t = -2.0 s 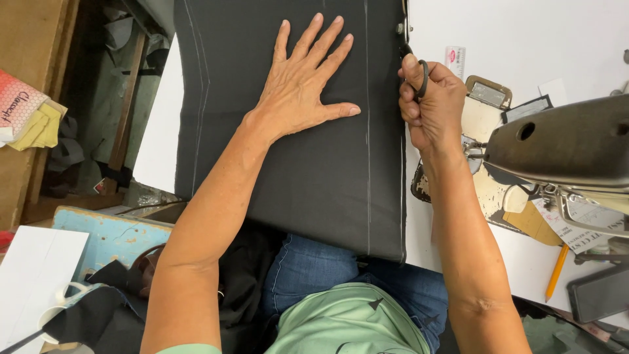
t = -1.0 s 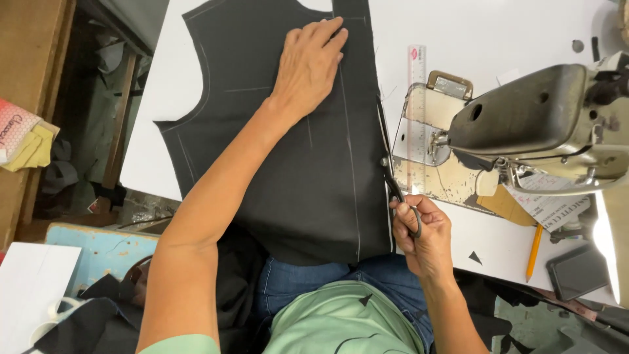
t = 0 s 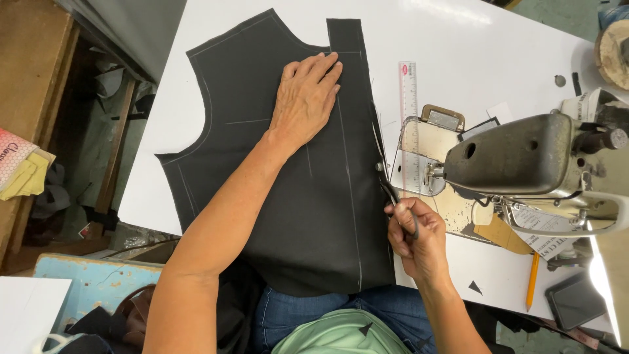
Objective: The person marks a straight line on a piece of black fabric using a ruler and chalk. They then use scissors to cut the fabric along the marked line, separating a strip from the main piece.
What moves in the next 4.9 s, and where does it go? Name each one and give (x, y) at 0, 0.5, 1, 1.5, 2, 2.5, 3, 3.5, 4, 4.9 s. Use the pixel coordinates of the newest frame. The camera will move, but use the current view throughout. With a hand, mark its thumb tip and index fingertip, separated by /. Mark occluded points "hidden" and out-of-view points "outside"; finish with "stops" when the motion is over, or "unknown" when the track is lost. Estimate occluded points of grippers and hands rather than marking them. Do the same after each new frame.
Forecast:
tailor's scissors: (385, 177) (379, 161) (378, 139) (377, 127) (373, 121) (369, 102) (368, 88) (367, 83) (367, 78) (429, 279)
left hand: (333, 85)/(339, 66) (333, 86)/(339, 67) (336, 85)/(339, 69) (333, 85)/(338, 65) (333, 84)/(338, 62) (334, 83)/(335, 58) (333, 83)/(334, 57) (333, 82)/(334, 56) (333, 83)/(333, 56) (323, 77)/(325, 54)
right hand: (397, 205)/(390, 210) (388, 186)/(385, 193) (388, 157)/(380, 168) (390, 145)/(382, 161) (381, 145)/(380, 155) (378, 118)/(376, 135) (378, 100)/(373, 122) (377, 93)/(374, 115) (366, 94)/(377, 105) (441, 318)/(444, 313)

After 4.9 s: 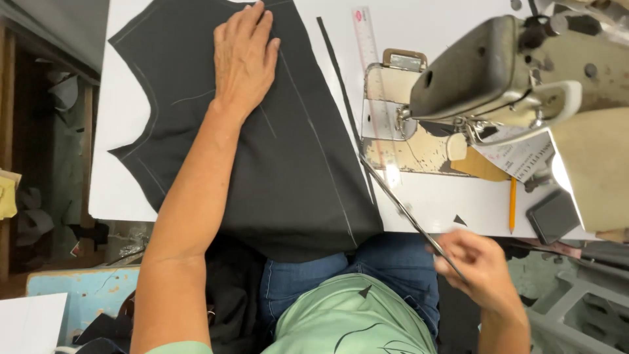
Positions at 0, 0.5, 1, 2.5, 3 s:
tailor's scissors: (413, 222) (475, 190) hidden (476, 164) (476, 164)
clear plastic ruler: (376, 96) (376, 96) (376, 96) (381, 99) (394, 171)
thin black fabric strip: (348, 108) (341, 103) (354, 128) hidden hidden
left hand: (274, 39)/(270, 12) (324, 59)/(304, 18) (354, 95)/(323, 26) (360, 61)/(372, 44) (390, 70)/(364, 82)
right hand: (429, 257)/(432, 253) (466, 234)/(475, 229) (457, 221)/(465, 204) (387, 195)/(398, 173) (447, 245)/(444, 237)

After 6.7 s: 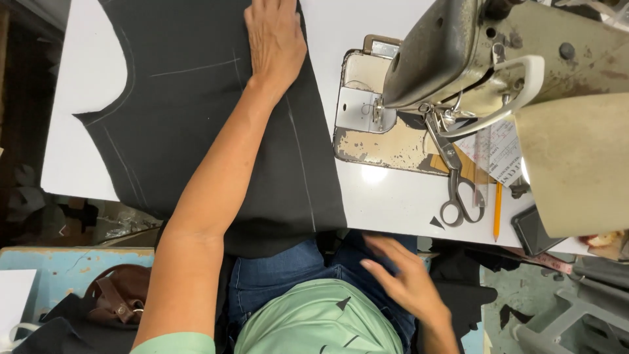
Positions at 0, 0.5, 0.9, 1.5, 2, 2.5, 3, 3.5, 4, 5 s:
black fabric panel with chalk lines: (221, 103) (231, 134) (237, 155) (246, 190) (246, 191) (248, 192) (248, 185) (249, 188) (243, 194) (243, 194)
tailor's scissors: (451, 162) (451, 162) (451, 162) (451, 162) (451, 162) (451, 162) (451, 162) (451, 162) (448, 160) (477, 160)
right hand: (365, 265)/(366, 242) (326, 276)/(330, 258) (408, 274)/(418, 255) (311, 170)/(325, 140) (316, 181)/(324, 147) (460, 215)/(468, 204) (456, 218)/(458, 213) (454, 220)/(460, 205) (453, 205)/(455, 184) (487, 198)/(484, 160)

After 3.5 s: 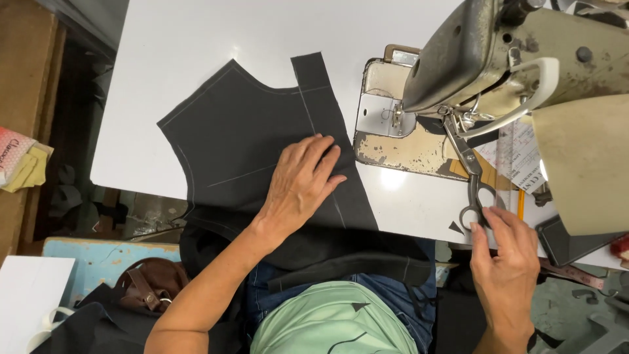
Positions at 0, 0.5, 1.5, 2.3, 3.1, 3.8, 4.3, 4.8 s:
tailor's scissors: (472, 167) (472, 165) (502, 163) (372, 201) (367, 191) (364, 181) (364, 181) (360, 174)
left hand: (342, 173)/(335, 149) (336, 166)/(337, 169) (330, 164)/(334, 164) stops
right hand: (478, 225)/(485, 209) (478, 211)/(479, 189) (513, 202)/(511, 165) (398, 246)/(392, 220) (376, 238)/(383, 212) (381, 227)/(383, 206) (374, 224)/(380, 204) (374, 213)/(377, 194)

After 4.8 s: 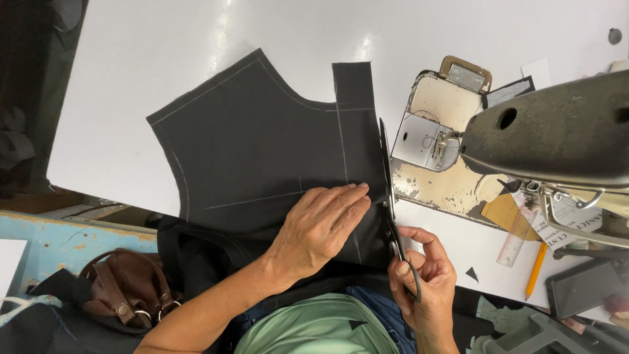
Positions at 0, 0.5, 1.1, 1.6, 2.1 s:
tailor's scissors: (390, 213) (392, 212) (389, 208) (450, 261) (493, 231)
left hand: (359, 201)/(364, 201) (358, 201)/(364, 201) (360, 201)/(365, 202) (367, 185)/(374, 177) (383, 142)/(449, 124)
right hand: (400, 261)/(400, 232) (403, 259)/(400, 232) (394, 252)/(400, 225) (449, 317)/(464, 288) (469, 267)/(496, 253)

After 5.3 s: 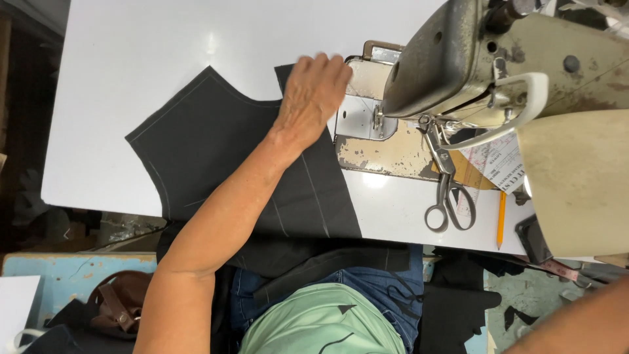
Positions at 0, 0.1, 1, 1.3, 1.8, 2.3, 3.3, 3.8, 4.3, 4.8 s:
black fabric panel with chalk lines: (265, 195) (265, 195) (243, 228) (237, 223) (237, 215) (237, 210) (234, 206) (233, 208) (241, 213) (244, 217)
left hand: (322, 71)/(336, 83) (307, 64)/(321, 62) (299, 83)/(296, 83) (278, 77)/(277, 78) (266, 82)/(272, 87) (275, 87)/(268, 79) (262, 77)/(268, 78) (256, 74)/(266, 99) (249, 82)/(267, 101) (249, 84)/(267, 103)

